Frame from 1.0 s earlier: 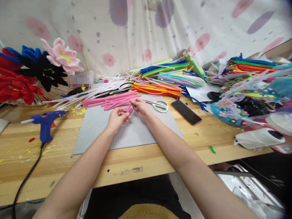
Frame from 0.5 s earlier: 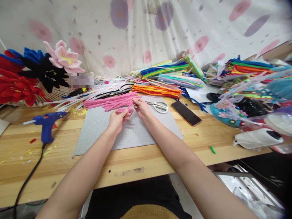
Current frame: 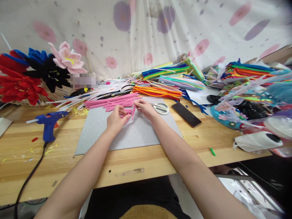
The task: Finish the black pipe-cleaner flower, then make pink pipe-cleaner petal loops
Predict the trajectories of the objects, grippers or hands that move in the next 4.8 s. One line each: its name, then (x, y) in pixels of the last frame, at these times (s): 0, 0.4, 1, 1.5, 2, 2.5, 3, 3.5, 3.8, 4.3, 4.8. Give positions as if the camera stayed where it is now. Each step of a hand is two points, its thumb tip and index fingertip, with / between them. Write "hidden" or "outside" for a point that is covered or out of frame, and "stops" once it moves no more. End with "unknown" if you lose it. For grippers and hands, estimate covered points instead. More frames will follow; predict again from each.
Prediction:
pink pipe-cleaner petal piece: (133, 112) (133, 115) (128, 115) (127, 114) (126, 113) (123, 114) (124, 112) (121, 113) stops
left hand: (129, 115)/(124, 110) (125, 111)/(126, 109) (131, 116)/(128, 116) (132, 118)/(128, 115) (130, 117)/(126, 114) (125, 109)/(122, 111) (124, 111)/(122, 110) (121, 110)/(120, 110) (123, 113)/(119, 113) stops
right hand: (134, 103)/(137, 105) (130, 107)/(132, 109) (127, 113)/(128, 109) (125, 115)/(127, 111) (126, 114)/(126, 109) (124, 120)/(124, 113) (129, 119)/(127, 113) (127, 113)/(127, 111) (130, 109)/(129, 109) (129, 113)/(130, 112) (128, 116)/(129, 116)

